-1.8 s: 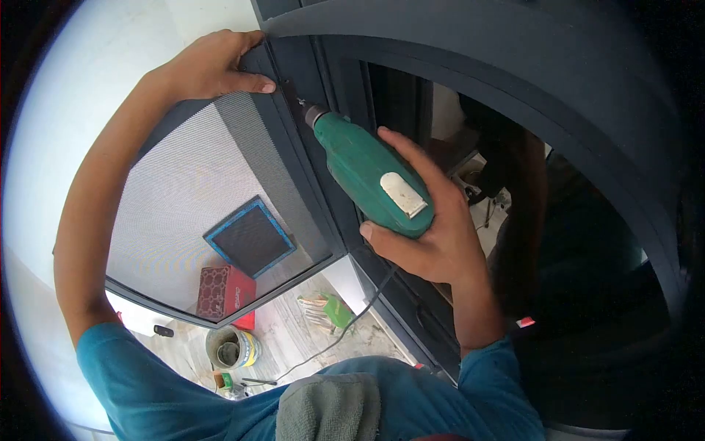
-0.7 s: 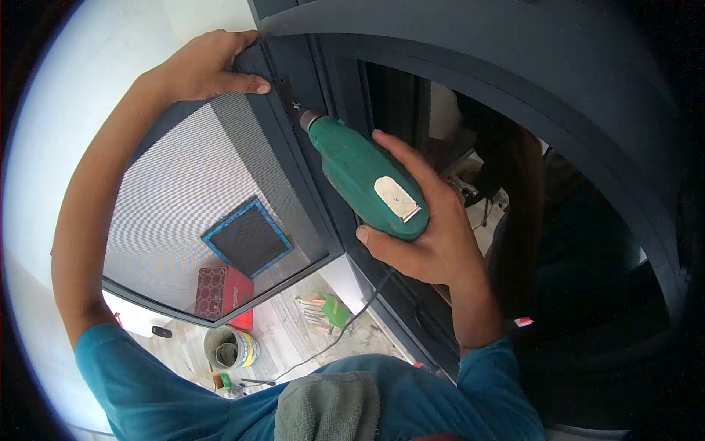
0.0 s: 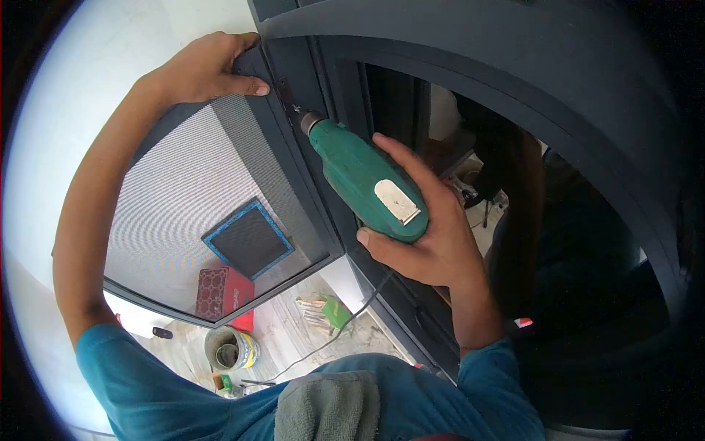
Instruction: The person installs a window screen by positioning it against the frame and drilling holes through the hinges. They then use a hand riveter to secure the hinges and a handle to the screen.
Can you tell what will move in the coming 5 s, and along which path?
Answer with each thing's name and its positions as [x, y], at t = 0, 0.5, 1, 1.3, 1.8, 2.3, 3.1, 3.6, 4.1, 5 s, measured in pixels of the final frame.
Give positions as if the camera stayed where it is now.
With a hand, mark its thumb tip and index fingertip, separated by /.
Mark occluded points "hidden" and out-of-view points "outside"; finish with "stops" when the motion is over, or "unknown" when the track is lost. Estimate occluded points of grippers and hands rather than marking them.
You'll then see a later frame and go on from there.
green corded electric drill: [365, 176] [367, 182] [358, 180] [355, 166] [355, 168] [354, 169] [359, 178] [353, 167] [365, 180] [354, 165]
left hand: [257, 88]/[261, 52] [255, 90]/[252, 56] [250, 92]/[249, 56] [257, 85]/[250, 58] [255, 85]/[246, 60] [256, 85]/[248, 59] [255, 88]/[251, 56] [254, 85]/[258, 53] [255, 91]/[248, 63] [255, 85]/[259, 54]
right hand: [368, 237]/[381, 138] [372, 242]/[385, 142] [366, 242]/[377, 143] [361, 225]/[374, 130] unknown

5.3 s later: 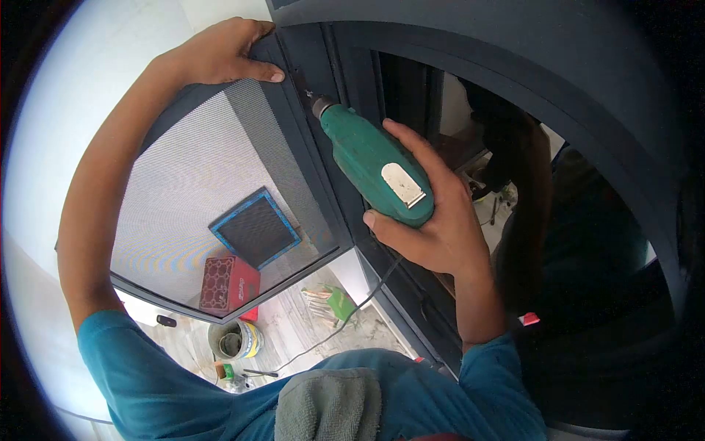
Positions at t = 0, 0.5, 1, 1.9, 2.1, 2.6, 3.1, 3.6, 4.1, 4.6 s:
green corded electric drill: [374, 161] [373, 161] [369, 157] [373, 154] [375, 162] [382, 157] [365, 165] [383, 147] [380, 145] [363, 132]
right hand: [379, 216]/[393, 126] [377, 216]/[391, 125] [374, 211]/[387, 121] [377, 212]/[390, 121] [375, 216]/[392, 127] [382, 215]/[398, 127] [375, 217]/[373, 128] [381, 202]/[386, 114] [377, 196]/[381, 110] [365, 183]/[373, 103]

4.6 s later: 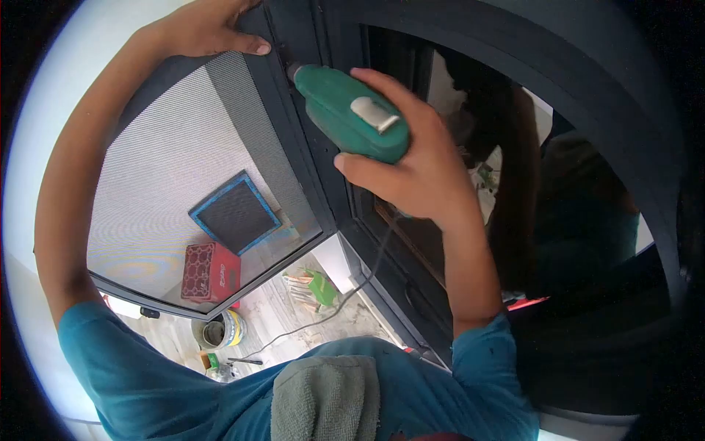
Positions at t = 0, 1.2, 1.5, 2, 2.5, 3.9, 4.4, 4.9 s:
green corded electric drill: [349, 111] [207, 232] [201, 312] [230, 371] [245, 356] stops
dark-framed hinged window screen: [201, 178] [149, 343] [149, 388] [175, 413] [216, 422] [204, 414] [216, 421] [198, 413]
left hand: [259, 45]/[257, 12] [120, 363]/[112, 365] [143, 407]/[138, 410] [169, 427]/[169, 432] [192, 440]/outside [192, 426]/[198, 432] [192, 434]/[199, 440] [192, 424]/[194, 428]
right hand: [354, 163]/[364, 78] [175, 249]/[187, 232] [195, 329]/[180, 303] [225, 374]/[217, 363] [247, 363]/[234, 359] [188, 409]/[187, 409] [207, 359]/[208, 355] [196, 369]/[198, 370]

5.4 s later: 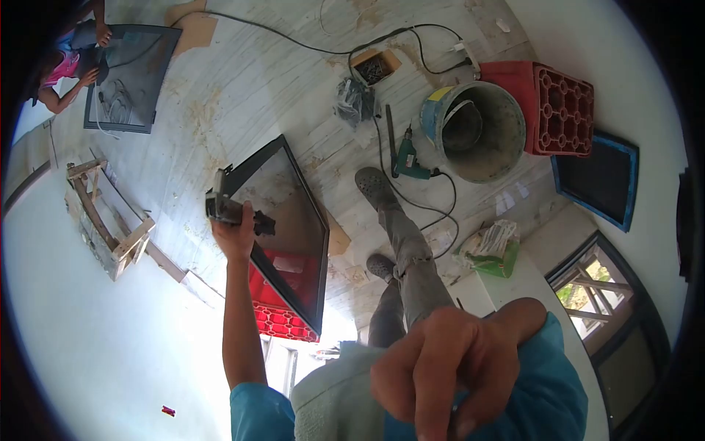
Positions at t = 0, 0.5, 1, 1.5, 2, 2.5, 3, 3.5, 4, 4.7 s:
dark-framed hinged window screen: [282, 229] [271, 193] [269, 191] [263, 222] [283, 311] [307, 321] [290, 376] outside outside outside
silver hand riveter with black grips: [231, 211] [223, 237] [221, 239] [226, 216] [272, 342] [292, 366] [268, 414] outside outside outside
left hand: [247, 204]/[237, 206] [233, 226]/[223, 225] [231, 230]/[222, 229] [243, 212]/[235, 215] [288, 335]/[263, 321] [313, 359]/[292, 346] [294, 404]/[269, 389] outside outside outside
right hand: [469, 427]/[419, 435] [367, 74]/[368, 71] [367, 69]/[371, 70] [363, 96]/[363, 94] [268, 332]/[256, 322] [296, 402]/[280, 390] outside unknown

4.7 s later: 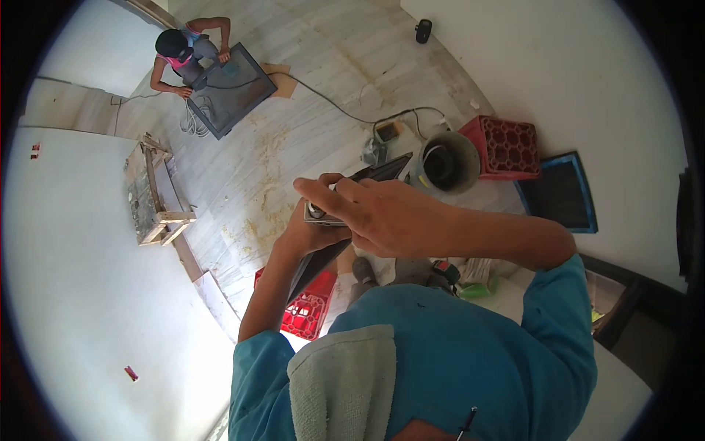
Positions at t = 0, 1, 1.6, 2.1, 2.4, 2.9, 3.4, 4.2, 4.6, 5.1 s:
green corded electric drill: [406, 195] [406, 195] [413, 214] [409, 332] [395, 358] hidden hidden hidden hidden hidden
dark-framed hinged window screen: [336, 232] [326, 202] [314, 208] [376, 315] [412, 371] [428, 415] outside outside outside outside
silver hand riveter with black grips: [325, 212] [288, 226] [274, 228] [306, 343] [369, 384] [431, 406] [467, 434] outside outside outside
left hand: [353, 231]/[342, 181] [292, 222]/[269, 218] [272, 224]/[248, 217] [316, 357]/[298, 330] [373, 386]/[377, 370] [428, 410]/[441, 396] [457, 440]/[478, 430] outside outside outside
right hand: [356, 227]/[304, 180] [401, 204]/[406, 197] [409, 219]/[422, 213] [386, 335]/[392, 323] [371, 366]/[371, 362] [407, 378]/[415, 370] [443, 429]/[477, 434] outside outside outside

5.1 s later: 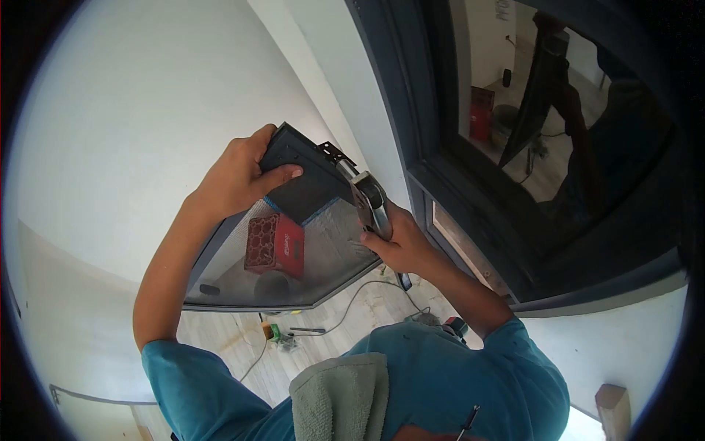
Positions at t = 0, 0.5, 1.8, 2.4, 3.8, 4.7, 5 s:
dark-framed hinged window screen: [289, 234] [309, 207] [316, 139] [322, 154] [322, 156] [319, 175] [318, 175]
silver hand riveter with black grips: [372, 209] [398, 188] [411, 81] [425, 80] [418, 103] [441, 320] [466, 304]
left hand: [293, 172]/[280, 156] [324, 137]/[316, 117] [367, 20]/[361, 5] [389, 20]/[377, 8] [399, 30]/[391, 16] [386, 25]/[371, 6] [385, 26]/[365, 7]
right hand: [367, 238]/[364, 204] [384, 211]/[386, 189] [401, 94]/[401, 96] [407, 93]/[415, 93] [395, 145]/[393, 147] [461, 341]/[458, 335] [457, 334]/[463, 302]

